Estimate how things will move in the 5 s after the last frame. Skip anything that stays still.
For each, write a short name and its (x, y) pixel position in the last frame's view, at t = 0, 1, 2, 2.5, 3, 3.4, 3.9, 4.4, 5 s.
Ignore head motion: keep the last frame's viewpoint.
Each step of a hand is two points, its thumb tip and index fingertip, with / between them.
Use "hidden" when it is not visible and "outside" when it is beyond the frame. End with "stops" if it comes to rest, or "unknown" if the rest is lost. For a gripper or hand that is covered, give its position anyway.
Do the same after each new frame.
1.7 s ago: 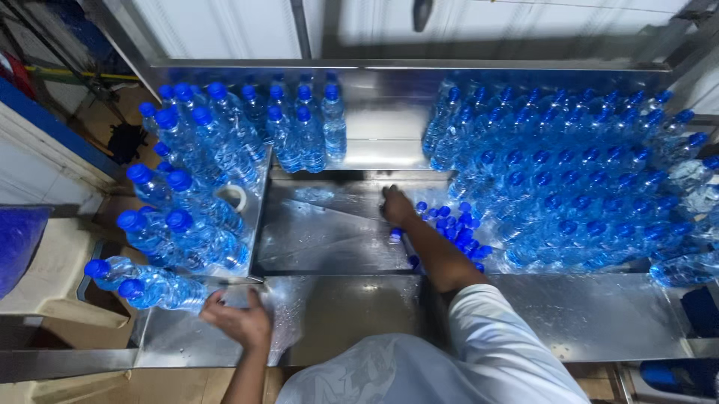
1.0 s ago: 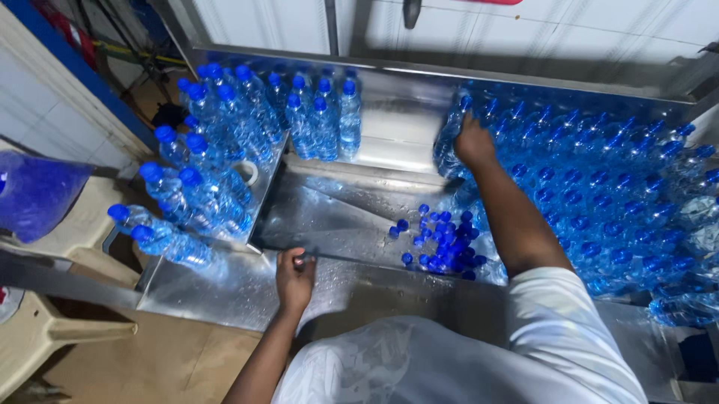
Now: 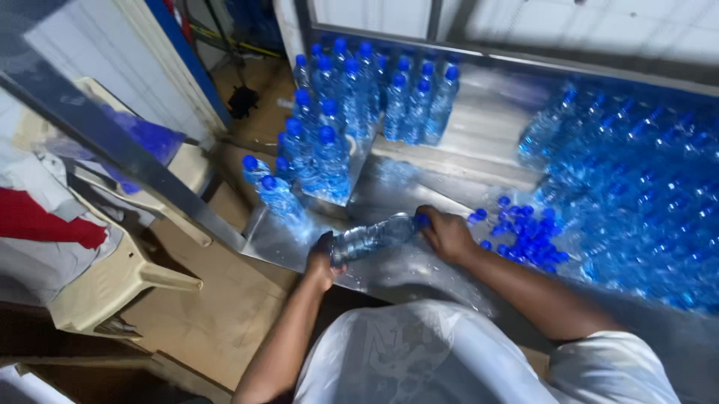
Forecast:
clear blue water bottle: (376, 237) (270, 236) (249, 211) stops
clear blue water bottle: hidden hidden hidden hidden (564, 178) (558, 182) (472, 194) (403, 251) (353, 240)
left hand: (332, 231)/(340, 241) (201, 255)/(239, 246) (274, 213)/(231, 203) (276, 222)/(232, 211) (295, 232)/(256, 232) (351, 237)/(319, 225) (393, 205)/(411, 217) (366, 226)/(364, 243) (301, 245)/(312, 245)
right hand: (417, 229)/(416, 212) (313, 212)/(329, 224) (277, 236)/(264, 226) (388, 231)/(383, 222) (509, 179)/(520, 177) (565, 155)/(579, 146) (506, 189)/(506, 197) (442, 251)/(445, 238) (387, 220)/(390, 232)

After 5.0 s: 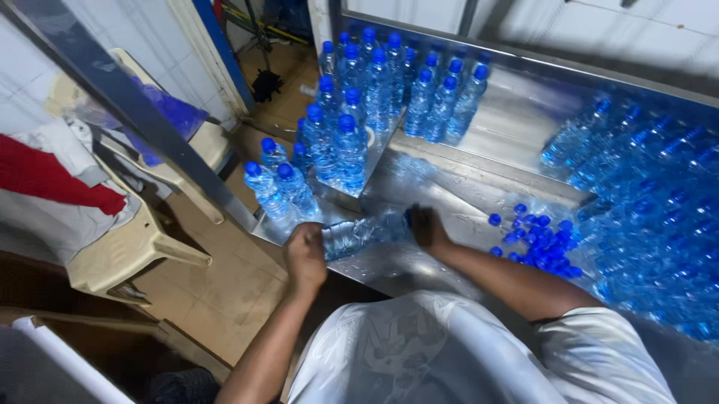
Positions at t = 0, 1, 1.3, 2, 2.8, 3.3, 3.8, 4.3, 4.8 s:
clear blue water bottle: (365, 233) (251, 216) stops
clear blue water bottle: hidden hidden hidden (632, 283) (467, 237) (378, 240) (336, 251) (344, 256) (319, 205)
left hand: (314, 233)/(324, 233) (281, 213)/(235, 218) (309, 229)/(283, 241) (413, 235)/(406, 224) (422, 207)/(435, 225) (338, 228)/(344, 235) (309, 238)/(316, 251) (317, 287)/(336, 278) (339, 219)/(306, 202)
right hand: (401, 217)/(403, 230) (396, 228)/(399, 223) (481, 248)/(485, 246) (660, 257)/(662, 264) (514, 254)/(515, 222) (414, 219)/(421, 220) (367, 255)/(383, 246) (369, 237)/(380, 258) (297, 196)/(309, 174)

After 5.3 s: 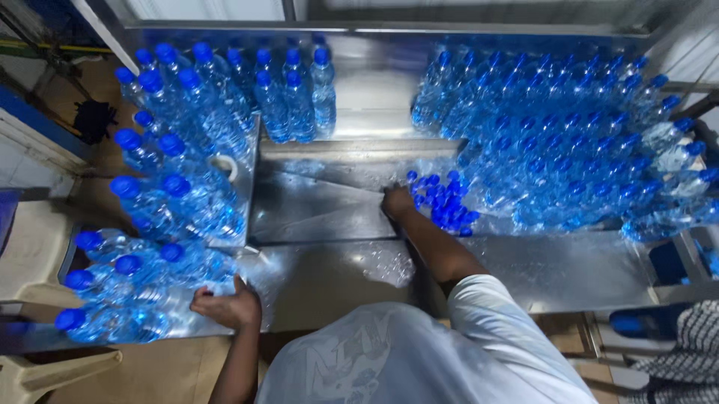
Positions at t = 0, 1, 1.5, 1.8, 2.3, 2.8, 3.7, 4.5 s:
clear blue water bottle: hidden (441, 136) (346, 245) (301, 257) (281, 297) (241, 258) (237, 272) (228, 257)
left hand: (236, 275)/(196, 286) (309, 241)/(299, 240) (310, 251)/(307, 246) (253, 268)/(260, 271) (238, 302)/(251, 310) (124, 290)/(176, 256) (274, 261)/(225, 257) (291, 267)/(263, 264)
right hand: (378, 197)/(378, 191) (441, 116)/(444, 117) (377, 239)/(361, 216) (344, 231)/(332, 223) (308, 277)/(302, 257) (314, 205)/(307, 218) (211, 275)/(227, 254) (405, 196)/(406, 192)

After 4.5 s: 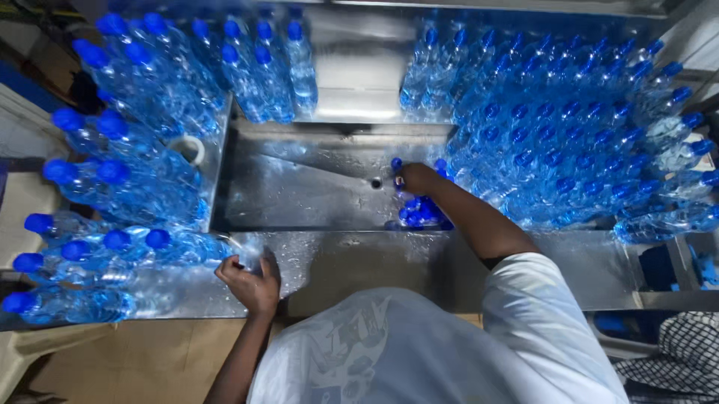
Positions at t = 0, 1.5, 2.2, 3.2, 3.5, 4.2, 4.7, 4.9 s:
clear blue water bottle: (417, 76) (406, 118) (334, 254) (239, 331) (146, 316) (100, 303) stops
left hand: (264, 258)/(233, 255) (302, 239)/(292, 234) (290, 250)/(299, 260) (207, 381)/(213, 362) (177, 324)/(130, 312) (172, 287)/(147, 309) (269, 258)/(261, 266) (276, 268)/(268, 266)
right hand: (390, 188)/(392, 183) (405, 118)/(405, 114) (368, 194)/(356, 199) (279, 288)/(288, 307) (158, 293)/(175, 273) (364, 189)/(371, 180) (427, 99)/(439, 87) (452, 40)/(450, 26)

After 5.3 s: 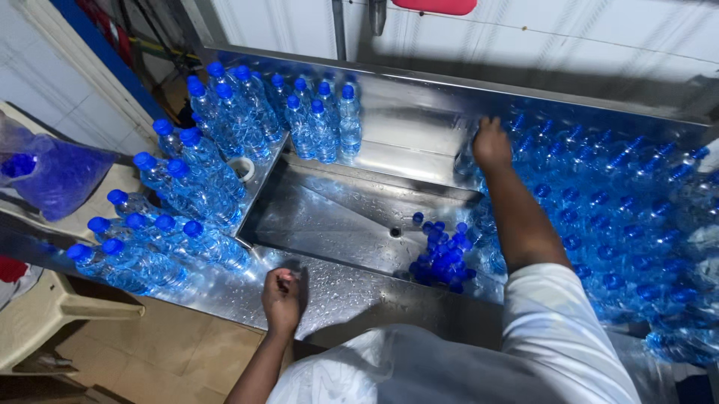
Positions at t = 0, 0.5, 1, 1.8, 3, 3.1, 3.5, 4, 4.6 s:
clear blue water bottle: (472, 160) (331, 272) (252, 304) (199, 299) (173, 273) (169, 269) stops
clear blue water bottle: hidden hidden hidden hidden hidden hidden hidden (512, 254) (427, 265)
left hand: (293, 277)/(289, 271) (287, 248)/(309, 260) (229, 297)/(242, 310) (175, 294)/(187, 298) (209, 274)/(158, 278) (209, 275)/(151, 278) (206, 285)/(148, 287) (271, 274)/(255, 268) (321, 249)/(335, 244)
right hand: (480, 134)/(477, 127) (368, 246)/(358, 234) (294, 286)/(293, 268) (240, 265)/(259, 278) (280, 260)/(281, 255) (354, 235)/(352, 236) (409, 223)/(412, 214) (526, 228)/(536, 222) (456, 252)/(458, 247)

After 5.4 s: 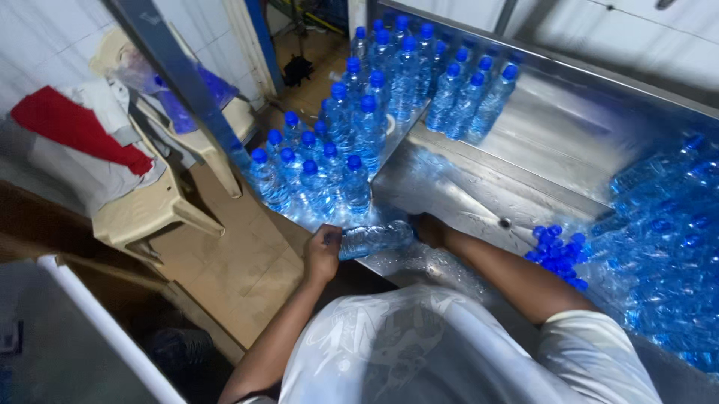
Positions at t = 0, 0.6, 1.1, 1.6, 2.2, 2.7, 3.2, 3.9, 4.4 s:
clear blue water bottle: (374, 238) (338, 238) (293, 214) (288, 204) stops
clear blue water bottle: hidden hidden hidden hidden (616, 235) (643, 247) (631, 286) (425, 248) (394, 232)
left hand: (340, 227)/(344, 232) (323, 253)/(319, 243) (315, 235)/(283, 206) (311, 220)/(271, 203) (434, 231)/(418, 210) (464, 240)/(453, 220) (465, 239)/(455, 222) (392, 230)/(392, 229) (356, 223)/(361, 228)
right hand: (399, 205)/(404, 214) (373, 213)/(375, 233) (293, 205)/(304, 195) (394, 251)/(397, 240) (516, 246)/(521, 242) (671, 214)/(684, 220) (639, 269)/(647, 267) (470, 238)/(461, 228) (438, 203)/(434, 217)

